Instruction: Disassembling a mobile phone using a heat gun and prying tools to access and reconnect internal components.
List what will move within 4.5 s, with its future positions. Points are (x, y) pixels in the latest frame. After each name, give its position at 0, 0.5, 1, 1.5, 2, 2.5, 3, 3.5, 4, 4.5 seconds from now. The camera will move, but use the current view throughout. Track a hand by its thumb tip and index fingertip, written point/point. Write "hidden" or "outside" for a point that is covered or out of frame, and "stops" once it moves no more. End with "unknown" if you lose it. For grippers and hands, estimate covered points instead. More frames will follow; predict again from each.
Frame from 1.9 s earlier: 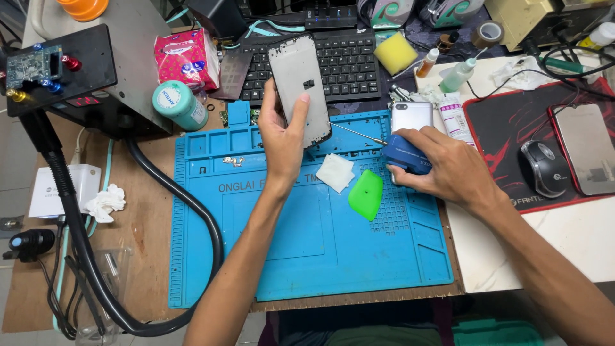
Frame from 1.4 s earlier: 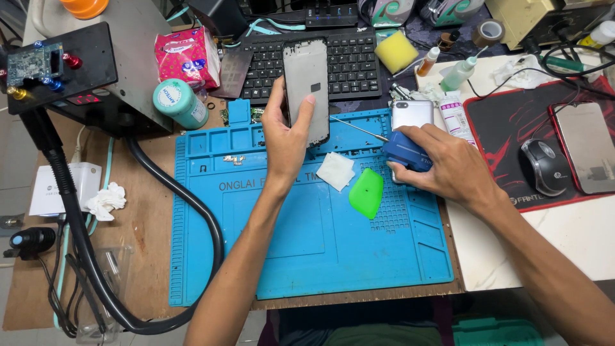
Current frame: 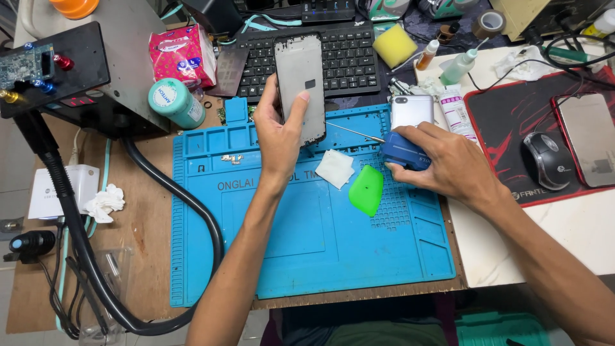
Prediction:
gray phone midframe: (301, 88) (300, 89) (294, 87) (292, 88) (287, 88) (297, 97) (306, 97) (309, 98) (311, 96) (314, 95)
left hand: (308, 92)/(300, 64) (306, 91)/(299, 64) (301, 89)/(293, 63) (298, 89)/(289, 67) (294, 88)/(282, 65) (301, 96)/(292, 70) (314, 98)/(308, 69) (315, 98)/(312, 69) stops

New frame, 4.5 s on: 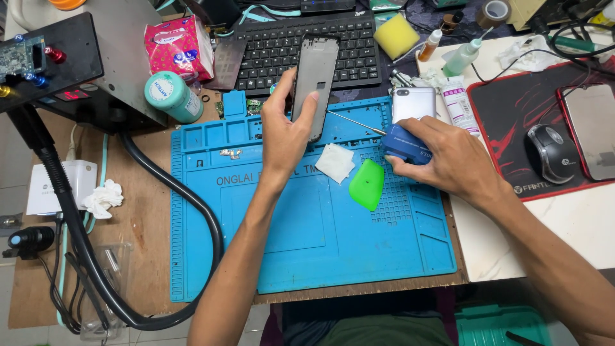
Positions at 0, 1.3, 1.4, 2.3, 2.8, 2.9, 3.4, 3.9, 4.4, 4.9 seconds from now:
gray phone midframe: (313, 88) (308, 88) (308, 88) (309, 88) (305, 86) (305, 86) (311, 89) (299, 85) (308, 94) (346, 112)
blue electric glue remover tool: (416, 150) (418, 151) (418, 151) (416, 150) (417, 150) (418, 151) (417, 149) (415, 152) (425, 135) (425, 138)
left hand: (315, 92)/(316, 63) (312, 89)/(310, 60) (312, 89)/(310, 60) (313, 89)/(308, 60) (311, 87)/(305, 59) (308, 87)/(305, 59) (315, 89)/(313, 61) (305, 85)/(298, 59) (314, 93)/(305, 71) (355, 112)/(349, 91)
right hand: (387, 162)/(399, 127) (388, 163)/(399, 128) (388, 163)/(399, 127) (388, 163)/(399, 127) (388, 164)/(398, 129) (389, 165)/(398, 130) (388, 159)/(401, 126) (387, 165)/(397, 130) (399, 138)/(417, 104) (399, 141)/(417, 98)

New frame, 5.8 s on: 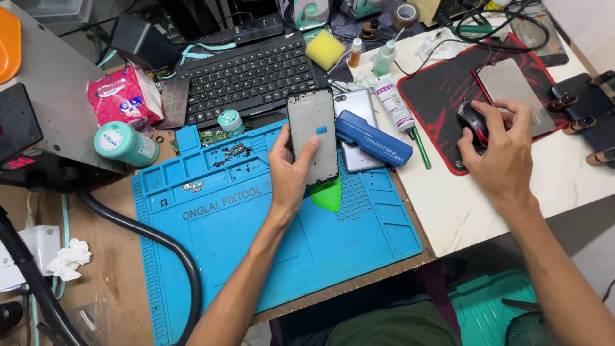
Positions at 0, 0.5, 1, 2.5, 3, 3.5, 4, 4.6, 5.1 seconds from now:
black computer mouse: (478, 126) (477, 130) (475, 130) (466, 130) stops
right hand: (470, 131)/(476, 105) (467, 131)/(466, 110) (463, 132)/(465, 111) (455, 133)/(471, 106) stops

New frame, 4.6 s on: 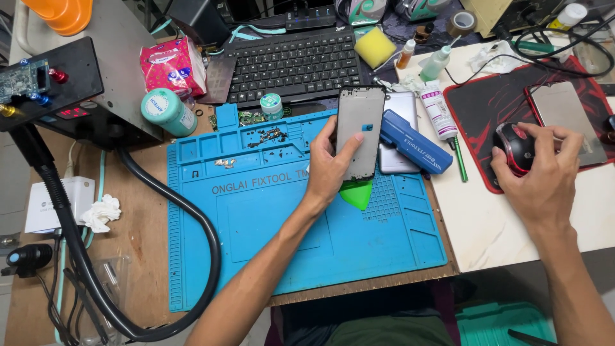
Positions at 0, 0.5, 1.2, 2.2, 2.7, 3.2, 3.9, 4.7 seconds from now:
gray phone midframe: (359, 134) (359, 134) (358, 133) (358, 133) (357, 133) (348, 127) (333, 119) (298, 101)
left hand: (361, 134)/(359, 115) (361, 134)/(359, 114) (360, 134)/(358, 113) (361, 134)/(358, 113) (359, 133)/(357, 113) (351, 129)/(350, 111) (337, 118)/(332, 101) (306, 99)/(298, 86)
right hand: (499, 151)/(524, 127) (498, 150)/(524, 128) (499, 151)/(524, 127) (495, 147)/(524, 125) (461, 151)/(478, 122) (390, 134)/(394, 104) (378, 147)/(387, 103) (382, 141)/(390, 100)

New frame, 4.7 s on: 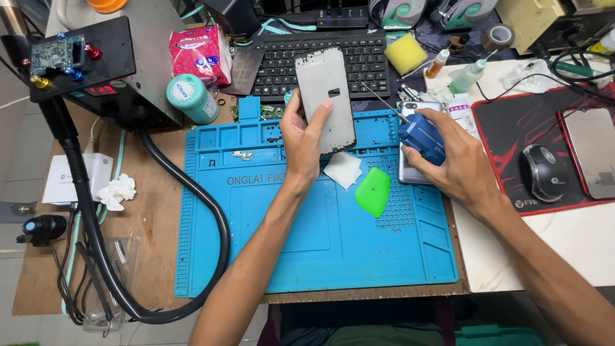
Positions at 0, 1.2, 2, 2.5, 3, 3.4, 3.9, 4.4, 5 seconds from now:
gray phone midframe: (326, 101) (312, 92) (308, 92) (347, 114) (372, 130) (377, 135) stops
blue electric glue remover tool: (431, 147) (422, 160) (431, 150) (432, 152) (446, 155) stops
left hand: (335, 100)/(327, 86) (322, 93)/(317, 79) (317, 92)/(309, 79) (357, 115)/(353, 99) (377, 131)/(375, 111) (382, 135)/(379, 118) stops
right hand: (405, 150)/(418, 109) (395, 167)/(402, 130) (407, 154)/(420, 121) (411, 157)/(424, 117) (533, 161)/(550, 142) (528, 179)/(541, 154) (530, 179)/(555, 154) (528, 177)/(549, 150) (526, 178)/(544, 151)

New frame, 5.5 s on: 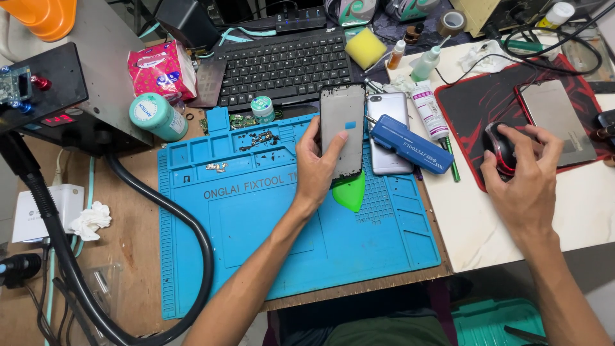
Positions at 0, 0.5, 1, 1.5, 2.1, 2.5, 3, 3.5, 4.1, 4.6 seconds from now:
right hand: (492, 155)/(502, 130) (492, 155)/(502, 130) (492, 155)/(502, 130) (491, 156)/(501, 131) (491, 156)/(498, 130) (492, 156)/(499, 130) (491, 156)/(503, 130) (487, 151)/(505, 127) (492, 152)/(510, 126) (501, 146)/(523, 122)

